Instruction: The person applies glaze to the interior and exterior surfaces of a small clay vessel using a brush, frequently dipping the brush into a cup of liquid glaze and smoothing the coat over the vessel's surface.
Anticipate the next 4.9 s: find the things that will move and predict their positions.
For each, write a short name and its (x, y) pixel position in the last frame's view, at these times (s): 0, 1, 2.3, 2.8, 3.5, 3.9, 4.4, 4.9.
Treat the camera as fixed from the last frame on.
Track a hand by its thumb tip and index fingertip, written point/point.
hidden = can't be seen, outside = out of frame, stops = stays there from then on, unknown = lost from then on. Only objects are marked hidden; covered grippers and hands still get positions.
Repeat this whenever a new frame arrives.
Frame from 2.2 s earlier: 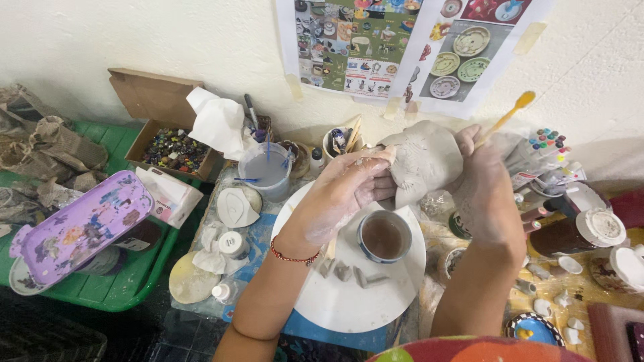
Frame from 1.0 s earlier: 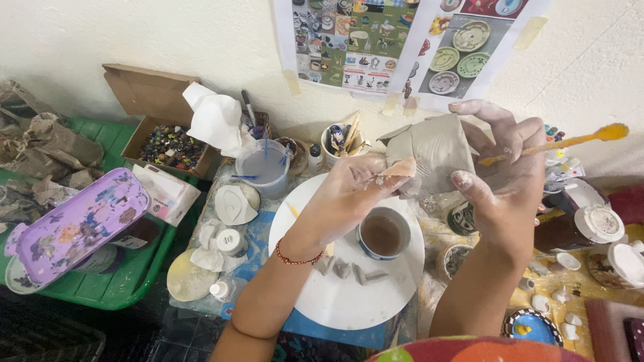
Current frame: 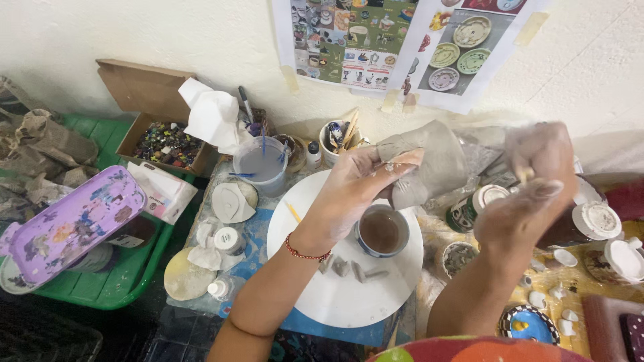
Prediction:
gray clay vessel: (425, 163) (437, 160) (417, 152) (418, 152) (420, 152) (419, 155) stops
yellow double-ended sculpting tool: (526, 174) (552, 150) (493, 165) (492, 159) (484, 165) (482, 161) (520, 151) (539, 156)
left hand: (404, 168)/(418, 153) (405, 170)/(423, 161) (416, 193)/(418, 155) (423, 192)/(423, 155) (426, 192)/(425, 155) (426, 194)/(425, 158) (416, 193)/(418, 157) (415, 201)/(416, 160)
right hand: (510, 168)/(500, 160) (472, 158)/(505, 150) (481, 138)/(498, 164) (456, 139)/(496, 154) (451, 146)/(489, 164) (461, 139)/(490, 160) (435, 190)/(484, 155) (439, 193)/(496, 156)

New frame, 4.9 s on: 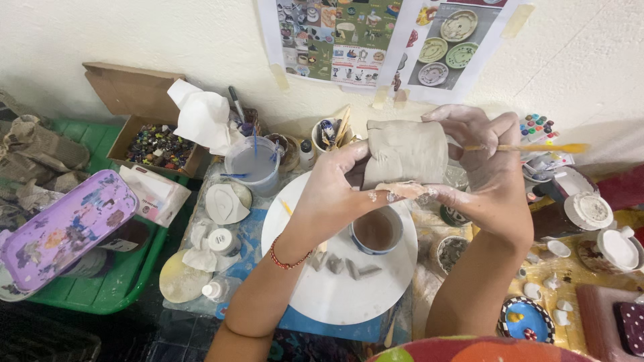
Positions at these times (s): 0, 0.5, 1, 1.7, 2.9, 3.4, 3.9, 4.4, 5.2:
gray clay vessel: (406, 154) (385, 153) (384, 150) (400, 165) (366, 136) (359, 139) (360, 137) (360, 135) (355, 133)
yellow double-ended sculpting tool: (523, 148) (438, 199) (388, 229) (494, 134) (450, 147) (430, 158) (430, 158) (420, 157) (412, 161)
left hand: (402, 197)/(403, 155) (391, 185)/(389, 149) (391, 180)/(387, 146) (395, 208)/(397, 165) (337, 132)/(365, 110) (324, 146)/(353, 119) (328, 148)/(352, 118) (329, 145)/(353, 121) (329, 146)/(338, 118)
right hand: (426, 188)/(482, 149) (457, 128)/(456, 142) (385, 227)/(395, 224) (422, 178)/(447, 154) (442, 139)/(448, 153) (420, 155)/(435, 156) (427, 152)/(441, 154) (423, 154)/(430, 155) (412, 161)/(418, 156)

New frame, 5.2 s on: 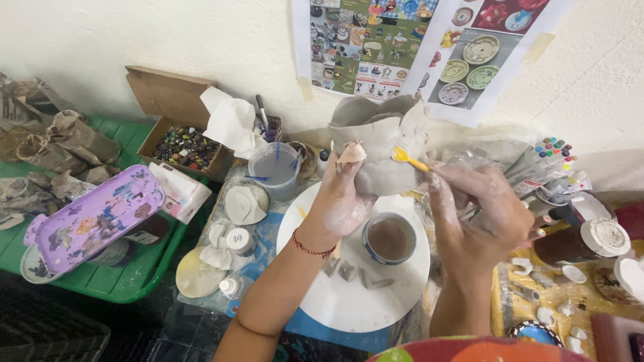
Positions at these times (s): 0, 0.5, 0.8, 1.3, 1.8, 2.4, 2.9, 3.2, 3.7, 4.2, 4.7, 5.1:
gray clay vessel: (381, 145) (377, 139) (375, 135) (384, 124) (389, 137) (413, 161) (415, 165) (414, 165) (414, 162) (417, 161) (416, 155) (413, 150)
yellow double-ended sculpting tool: (439, 174) (438, 174) (443, 171) (402, 236) (527, 219) (493, 179) (510, 188) (494, 185) (505, 187) (496, 182) (499, 185) (480, 178)
left hand: (357, 156)/(365, 129) (354, 150)/(367, 121) (353, 139)/(370, 120) (383, 164)/(388, 126) (402, 183)/(385, 126) (410, 216)/(415, 146) (399, 222)/(411, 150) (399, 218)/(412, 154) (403, 213)/(412, 144) (410, 217)/(414, 144) (419, 210)/(408, 131) (428, 206)/(410, 114)
right hand: (438, 175)/(446, 170) (439, 171)/(446, 166) (446, 173)/(452, 165) (399, 234)/(402, 229) (528, 214)/(531, 215) (517, 174)/(514, 183) (529, 178)/(538, 176) (513, 180)/(524, 174) (520, 180)/(535, 181) (514, 172)/(525, 178) (510, 177)/(524, 177) (500, 172)/(508, 179)

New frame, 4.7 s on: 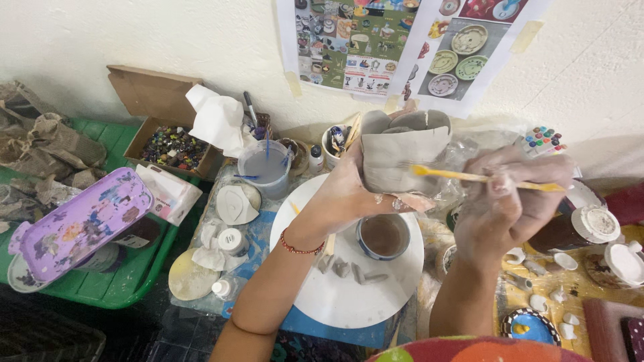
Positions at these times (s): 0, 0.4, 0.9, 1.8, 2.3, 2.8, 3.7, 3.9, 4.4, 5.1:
gray clay vessel: (404, 151) (401, 146) (397, 143) (374, 127) (402, 144) (399, 144) (403, 146) (406, 148) (400, 146) (380, 131)
yellow double-ended sculpting tool: (487, 179) (469, 172) (497, 170) (465, 230) (476, 173) (488, 178) (505, 166) (487, 162) (483, 166) (408, 227)
left hand: (409, 206)/(397, 126) (417, 202)/(398, 109) (414, 200)/(392, 106) (399, 177)/(356, 85) (412, 206)/(384, 98) (411, 204)/(387, 95) (414, 207)/(388, 104) (419, 208)/(391, 103) (418, 205)/(385, 100) (404, 175)/(361, 89)
right hand: (497, 171)/(511, 170) (488, 166)/(496, 173) (510, 158)/(522, 166) (459, 232)/(460, 224) (494, 170)/(494, 165) (506, 168)/(507, 164) (518, 156)/(519, 161) (499, 154)/(502, 161) (502, 158)/(505, 164) (397, 232)/(399, 224)

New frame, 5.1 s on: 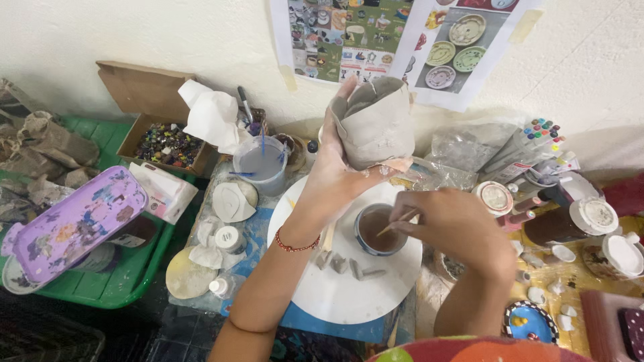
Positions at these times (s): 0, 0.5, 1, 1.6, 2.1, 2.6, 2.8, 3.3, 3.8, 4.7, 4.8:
gray clay vessel: (374, 123) (387, 119) (380, 119) (384, 120) (382, 117) (382, 117) (384, 117) (386, 115) stops
yellow double-ended sculpting tool: (404, 219) (471, 214) (454, 174) (455, 171) (435, 162) (452, 167) (453, 170) (432, 168) (446, 170) (449, 162) (455, 168)
left hand: (399, 167)/(354, 79) (395, 178)/(364, 82) (396, 180)/(388, 121) (388, 179)/(391, 134) (381, 177)/(377, 123) (385, 173)/(389, 127) (386, 176)/(388, 126) (382, 175)/(391, 140) (392, 169)/(374, 104) (401, 172)/(383, 89) (404, 172)/(386, 95)
right hand: (394, 224)/(396, 216) (470, 215)/(464, 212) (460, 169)/(472, 175) (458, 160)/(476, 167) (445, 159)/(456, 168) (457, 160)/(471, 171) (458, 161)/(471, 171) (440, 165)/(459, 167) (447, 164)/(467, 168) (451, 154)/(465, 163) (454, 159)/(472, 163)

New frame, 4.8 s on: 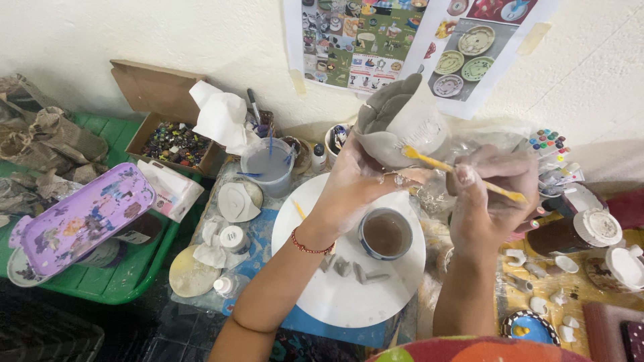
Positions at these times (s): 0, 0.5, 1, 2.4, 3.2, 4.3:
gray clay vessel: (401, 122) (375, 106) (380, 115) (423, 154) (420, 151) (322, 217)
yellow double-ended sculpting tool: (464, 175) (527, 207) (419, 225) (486, 181) (511, 182) hidden
left hand: (413, 177)/(397, 102) (400, 160)/(368, 93) (404, 177)/(361, 85) (423, 211)/(417, 120) (425, 207)/(402, 101) (348, 246)/(293, 198)
right hand: (463, 167)/(480, 170) (480, 194)/(485, 199) (409, 235)/(409, 222) (482, 173)/(501, 184) (510, 170)/(534, 172) (370, 248)/(411, 232)

